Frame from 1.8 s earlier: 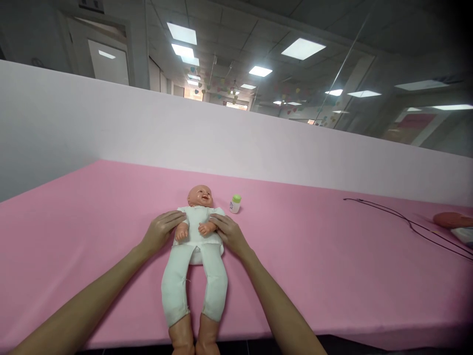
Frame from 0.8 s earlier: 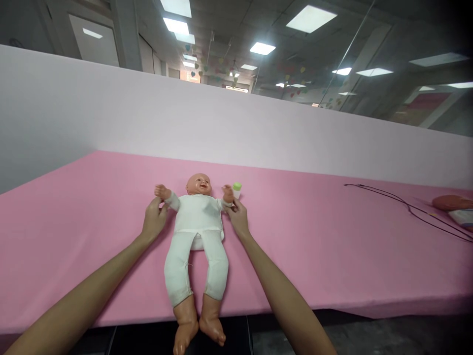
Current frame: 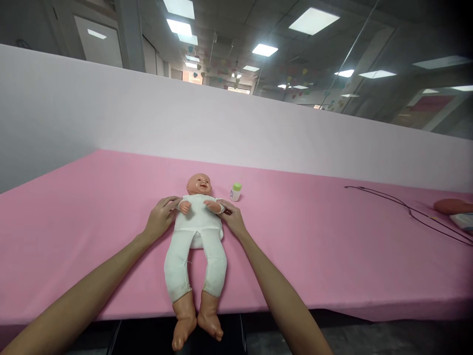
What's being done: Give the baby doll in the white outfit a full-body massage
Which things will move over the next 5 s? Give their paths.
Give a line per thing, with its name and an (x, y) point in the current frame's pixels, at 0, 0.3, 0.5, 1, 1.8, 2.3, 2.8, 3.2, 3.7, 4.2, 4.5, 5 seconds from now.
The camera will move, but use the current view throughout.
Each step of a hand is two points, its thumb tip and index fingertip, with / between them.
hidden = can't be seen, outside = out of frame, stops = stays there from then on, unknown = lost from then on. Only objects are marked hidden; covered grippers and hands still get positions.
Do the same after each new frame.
left hand: (174, 208)/(182, 201) (166, 197)/(165, 200) (172, 202)/(171, 197) (170, 203)/(172, 201) (172, 207)/(178, 202) (169, 204)/(172, 201) (165, 201)/(164, 199) (173, 207)/(180, 203) (164, 199)/(162, 199) (174, 210)/(183, 207) (169, 202)/(166, 195) (176, 210)/(183, 207)
right hand: (217, 210)/(216, 203) (231, 199)/(230, 202) (224, 204)/(224, 200) (222, 205)/(224, 199) (218, 210)/(219, 203) (219, 210)/(222, 203) (226, 204)/(229, 201) (217, 214)/(219, 207) (228, 202)/(231, 203) (214, 219)/(214, 212) (223, 206)/(227, 202) (216, 218)/(214, 213)

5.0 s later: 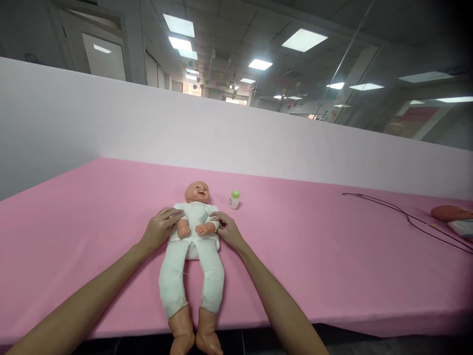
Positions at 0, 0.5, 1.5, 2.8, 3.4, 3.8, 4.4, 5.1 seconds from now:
left hand: (174, 218)/(181, 216) (161, 207)/(156, 206) (148, 207)/(142, 208) unknown
right hand: (214, 227)/(213, 222) (230, 208)/(233, 211) (244, 213)/(248, 214) (217, 201)/(219, 186) (214, 209)/(217, 201) (220, 216)/(229, 209) (219, 216)/(220, 214) (219, 215)/(219, 216)

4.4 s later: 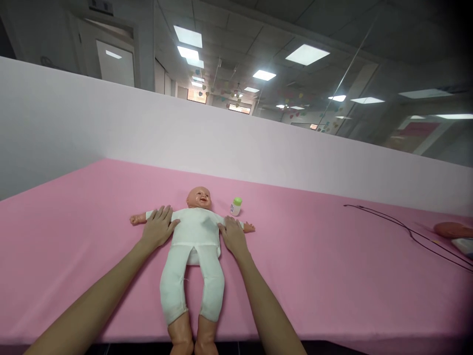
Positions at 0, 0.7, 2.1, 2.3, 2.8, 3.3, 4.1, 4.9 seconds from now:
baby doll in white outfit: (195, 244) (195, 244) (193, 244) (186, 250) (185, 254) stops
left hand: (177, 221)/(174, 211) (179, 221)/(180, 215) (167, 203)/(166, 205) (164, 200)/(164, 207) (172, 211)/(172, 214) (170, 220)/(168, 220) (165, 233)/(162, 229) (162, 235)/(161, 234)
right hand: (220, 223)/(221, 221) (220, 222)/(220, 222) (224, 215)/(228, 211) (222, 215)/(223, 213) (215, 219)/(214, 218) (216, 228)/(214, 224) (217, 231)/(215, 228) (217, 235)/(215, 231)

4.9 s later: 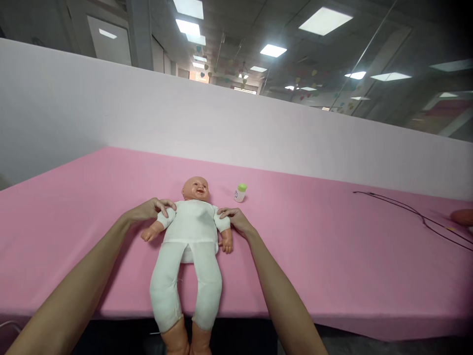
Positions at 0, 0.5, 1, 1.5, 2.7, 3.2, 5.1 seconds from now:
baby doll in white outfit: (190, 240) (189, 240) (190, 239) (189, 239) (190, 238) (189, 239) (196, 225)
left hand: (167, 220)/(165, 218) (173, 195)/(170, 205) (170, 215)/(171, 211) (175, 197)/(172, 203) (156, 196)/(142, 184) (173, 216)/(180, 207) (204, 175)/(217, 171)
right hand: (222, 220)/(220, 217) (219, 210)/(220, 211) (223, 217)/(219, 212) (220, 208)/(220, 209) unknown

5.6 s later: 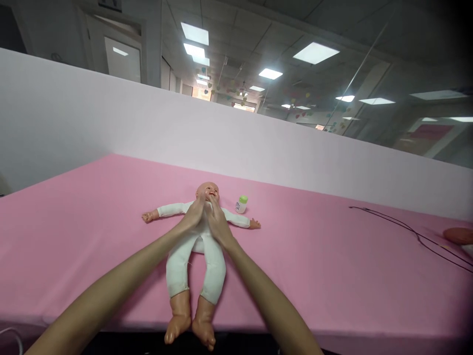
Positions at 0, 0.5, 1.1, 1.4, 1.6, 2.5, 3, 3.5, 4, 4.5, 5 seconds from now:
left hand: (207, 196)/(210, 191) (203, 213)/(195, 202) (205, 222)/(208, 207) (197, 217)/(190, 206) (198, 222)/(200, 210) (202, 221)/(205, 221) (199, 216)/(197, 210) (202, 221)/(207, 218) (195, 212)/(190, 223) (171, 328)/(179, 336) (166, 327)/(172, 310)
right hand: (202, 209)/(203, 196) (208, 213)/(216, 206) (203, 218)/(202, 208) (213, 216)/(214, 213) (208, 222)/(202, 217) (209, 222)/(204, 224) (211, 217)/(214, 212) (205, 225)/(199, 216) (232, 212)/(230, 220) (254, 222)/(256, 227) (253, 205)/(254, 214)

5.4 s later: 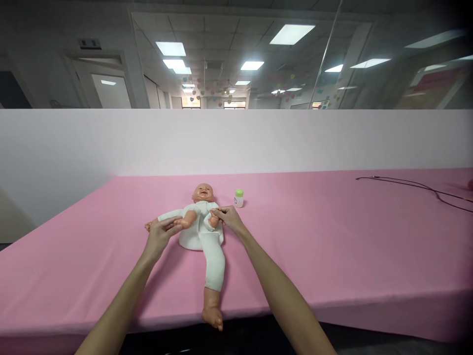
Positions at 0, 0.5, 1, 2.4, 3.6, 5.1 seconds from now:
left hand: (185, 224)/(185, 218) (167, 310)/(170, 300) (188, 231)/(186, 225) (176, 305)/(178, 296) (187, 231)/(184, 224) (161, 312)/(166, 305)
right hand: (212, 209)/(217, 220) (249, 201)/(248, 209) (213, 211)/(218, 219) (244, 196)/(245, 202) (219, 204)/(221, 213) (244, 199)/(248, 211)

